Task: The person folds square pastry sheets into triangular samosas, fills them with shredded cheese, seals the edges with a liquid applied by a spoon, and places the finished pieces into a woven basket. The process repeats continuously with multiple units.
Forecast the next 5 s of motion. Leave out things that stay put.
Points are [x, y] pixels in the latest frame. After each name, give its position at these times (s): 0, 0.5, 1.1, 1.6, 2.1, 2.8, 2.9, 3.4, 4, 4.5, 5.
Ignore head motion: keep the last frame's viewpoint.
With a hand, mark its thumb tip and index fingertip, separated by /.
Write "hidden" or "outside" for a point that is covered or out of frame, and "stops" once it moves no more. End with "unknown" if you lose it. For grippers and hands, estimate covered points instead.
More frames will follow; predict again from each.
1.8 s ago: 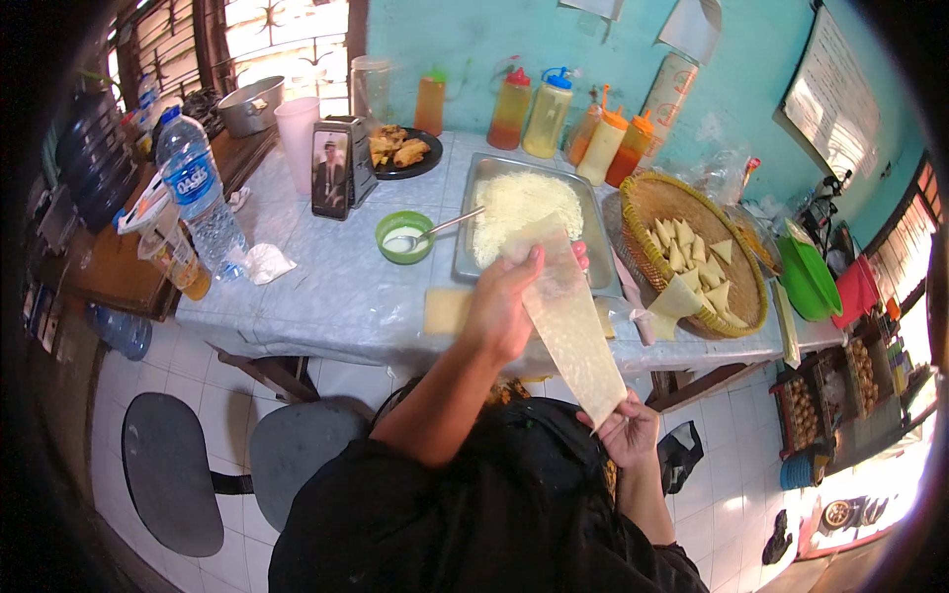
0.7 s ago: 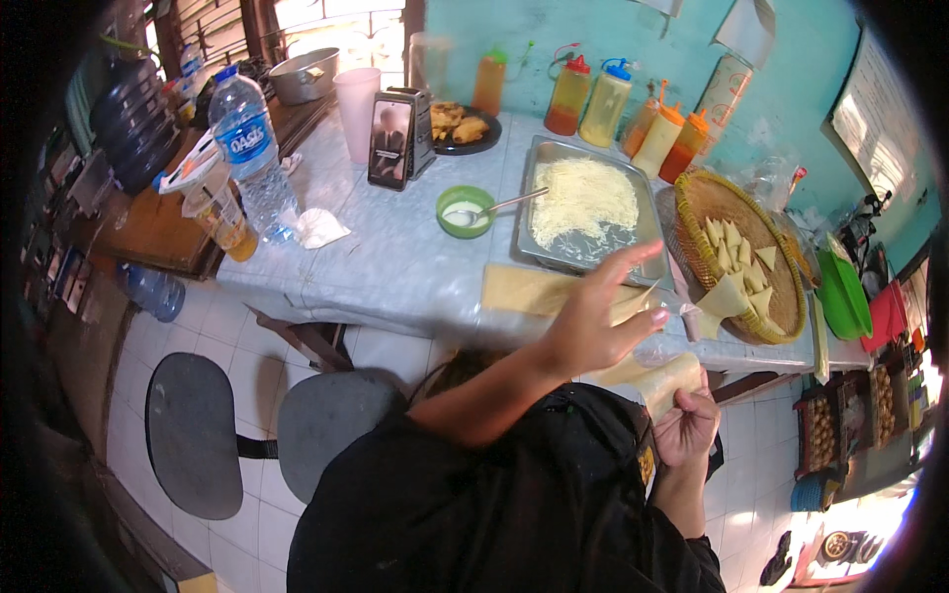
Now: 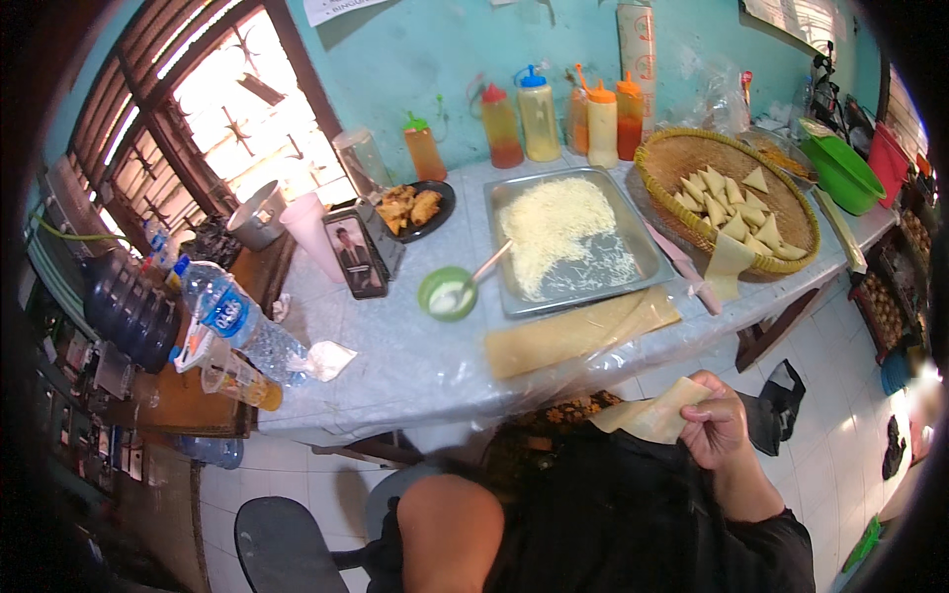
pale yellow pastry sheet: [652, 412] [634, 390] [648, 354] [622, 383] [613, 366] [664, 369] [669, 375] [604, 210] [564, 174] [557, 173] [573, 195]
right hand: [690, 408]/[689, 388] [656, 383]/[654, 359] [675, 348]/[670, 312] [644, 414]/[640, 404] [644, 417]/[648, 383] [686, 353]/[658, 308] [686, 354]/[648, 313] [606, 250]/[598, 243] [548, 304]/[537, 295] [569, 273]/[560, 257] [620, 273]/[622, 271]

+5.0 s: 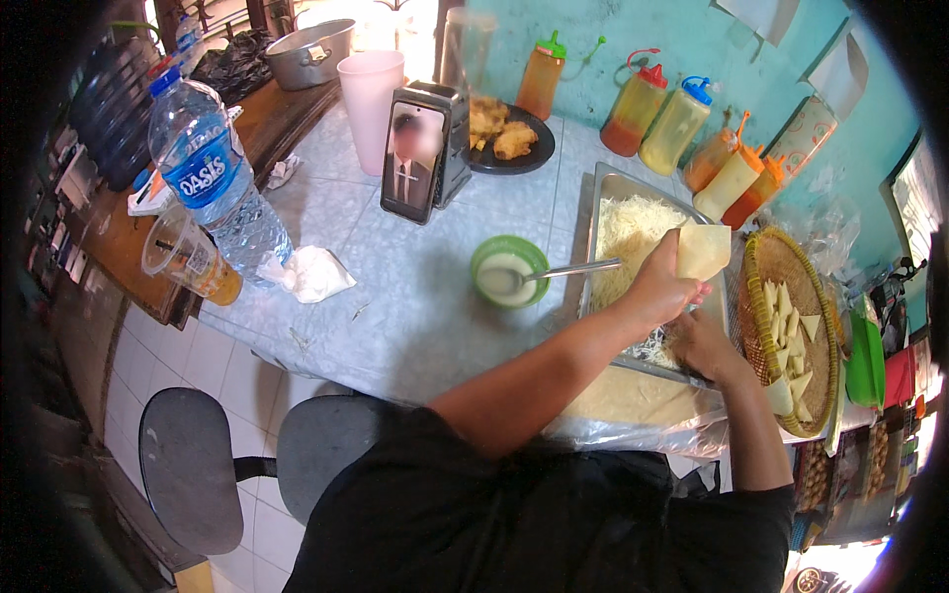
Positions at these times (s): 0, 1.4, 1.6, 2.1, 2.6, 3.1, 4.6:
pale yellow pastry sheet: [701, 254] [679, 265] [671, 267] [679, 228] [695, 247] [688, 247] [673, 274]
left hand: [702, 284]/[702, 245] [675, 297]/[688, 250] [670, 298]/[684, 252] [685, 254]/[683, 217] [701, 275]/[696, 242] [689, 277]/[686, 241] [675, 299]/[677, 267]
right hand: [676, 342]/[677, 339] [706, 257]/[696, 238] [694, 252]/[689, 241] [626, 334]/[613, 324] [635, 360]/[635, 359] [671, 365]/[667, 362] [694, 268]/[683, 251]

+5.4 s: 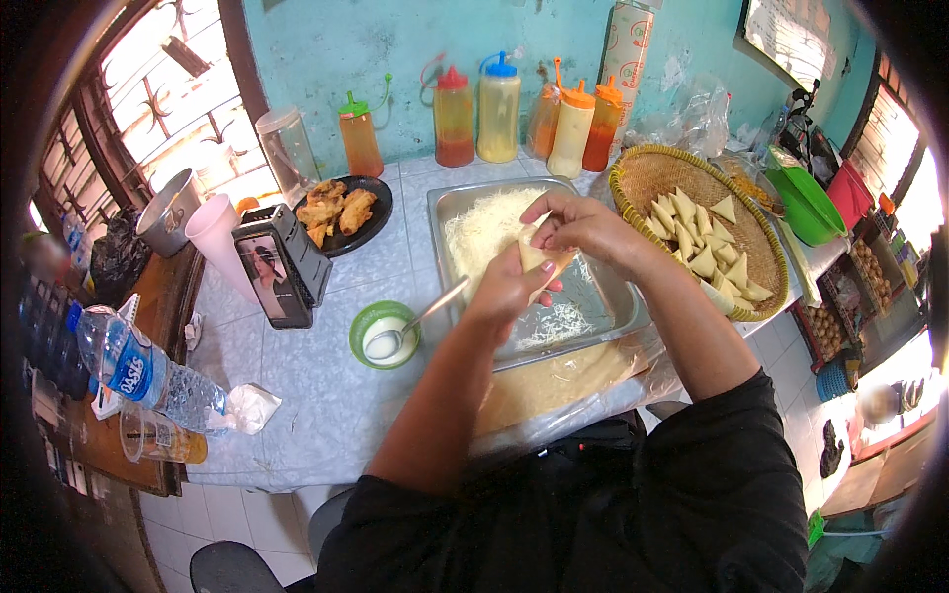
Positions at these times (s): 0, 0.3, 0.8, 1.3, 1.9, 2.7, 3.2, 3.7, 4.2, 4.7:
pale yellow pastry sheet: [540, 258] [549, 265] [542, 270] [539, 260] [545, 252] [553, 256] [574, 269] [578, 266] [573, 268] [583, 272]
left hand: [556, 263]/[553, 250] [553, 251]/[559, 238] [551, 253]/[552, 240] [549, 249]/[549, 231] [568, 250]/[570, 241] [555, 255]/[558, 239] [572, 263]/[583, 257] [564, 256]/[578, 249] [538, 243]/[563, 241] [543, 242]/[569, 253]
right hand: [543, 242]/[526, 224] [552, 239]/[525, 210] [543, 231]/[522, 209] [551, 218]/[532, 198] [563, 247]/[544, 218] [561, 317]/[547, 316] [583, 275]/[568, 250] [578, 267]/[571, 234] [572, 271]/[565, 233] [574, 282]/[567, 252]

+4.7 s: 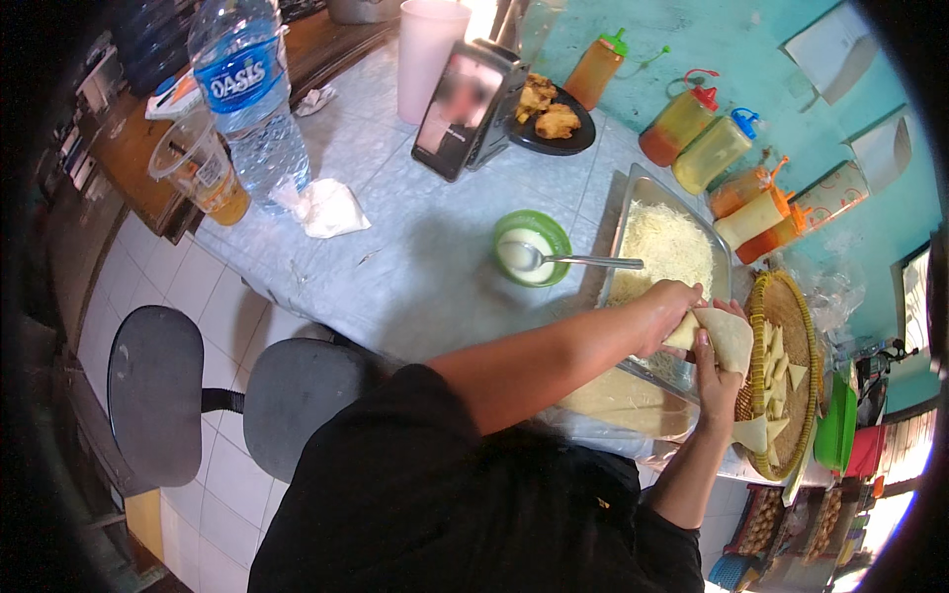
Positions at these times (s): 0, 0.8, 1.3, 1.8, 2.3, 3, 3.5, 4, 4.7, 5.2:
pale yellow pastry sheet: [710, 334] [723, 329] [681, 326] [669, 311] [679, 296] [705, 310] [717, 313] [704, 307] [700, 290] [707, 305]
left hand: [702, 285]/[708, 311] [702, 269]/[700, 308] [699, 305]/[695, 319] [692, 275]/[689, 292] [684, 260]/[686, 274] [695, 283]/[707, 294] [717, 311]/[726, 306] [710, 296]/[715, 297] [700, 306]/[703, 294] [710, 308]/[712, 296]
right hand: [700, 335]/[712, 309] [705, 333]/[715, 316] [684, 329]/[673, 303] [670, 328]/[660, 321] [663, 337]/[687, 298] [701, 332]/[711, 307] [711, 331]/[726, 311] [692, 332]/[737, 300] [670, 325]/[724, 297] [703, 355]/[690, 318]

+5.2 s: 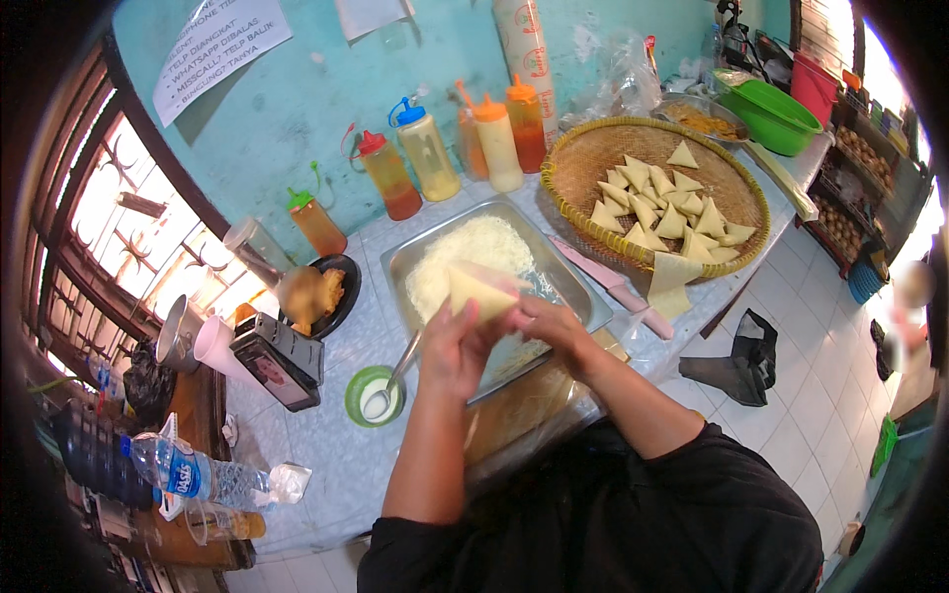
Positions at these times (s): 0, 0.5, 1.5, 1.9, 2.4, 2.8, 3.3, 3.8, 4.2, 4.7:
pale yellow pastry sheet: [482, 292] [526, 300] [505, 348] [420, 456] [387, 485] [368, 485] [319, 417] [324, 414] [332, 414] [344, 415]
metal spoon: [396, 375] [396, 375] [396, 375] [396, 375] [396, 375] [396, 375] [399, 378] [398, 378] [380, 365] [378, 368]
left hand: [472, 302]/[485, 278] [514, 321]/[520, 292] [492, 331]/[517, 306] [390, 450]/[409, 407] [423, 502]/[405, 464] [411, 499]/[379, 458] [324, 431]/[317, 393] [332, 428]/[317, 384] [337, 426]/[322, 382] [347, 427]/[343, 388]
right hand: [518, 324]/[500, 303] [556, 294]/[526, 282] [514, 388]/[510, 301] [444, 498]/[412, 437] [409, 525]/[378, 462] [393, 520]/[363, 444] [429, 368]/[406, 355] [431, 376]/[403, 369] [419, 363]/[395, 355] [414, 374]/[385, 363]

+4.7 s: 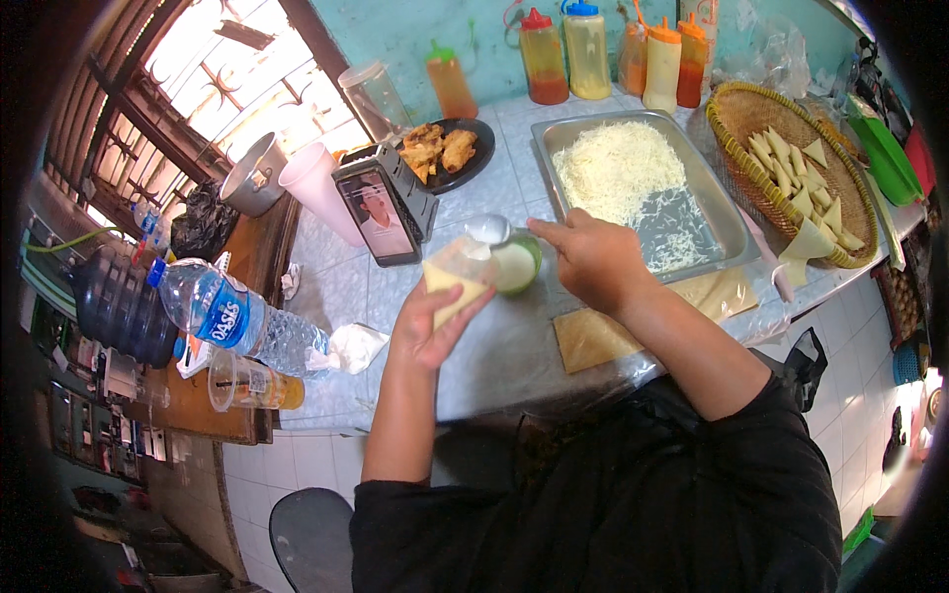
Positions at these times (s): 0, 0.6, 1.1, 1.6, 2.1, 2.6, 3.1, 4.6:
pale yellow pastry sheet: [457, 277] [452, 276] [446, 270] [462, 281] [453, 274] [488, 288] [654, 312] [733, 379]
metal spoon: [526, 228] [523, 238] [537, 247] [516, 247] [547, 238] [549, 254] stops
left hand: [461, 290]/[461, 247] [457, 286]/[458, 246] [452, 282]/[448, 245] [467, 295]/[468, 251] [458, 287]/[457, 243] [491, 314]/[492, 253] [668, 355]/[663, 268] [728, 323]/[775, 325]
right hand: [564, 247]/[532, 226] [569, 268]/[536, 242] [575, 264]/[548, 243] [559, 262]/[529, 241] [581, 265]/[557, 240] [563, 254]/[561, 250] [695, 303]/[675, 276] [725, 407]/[742, 336]

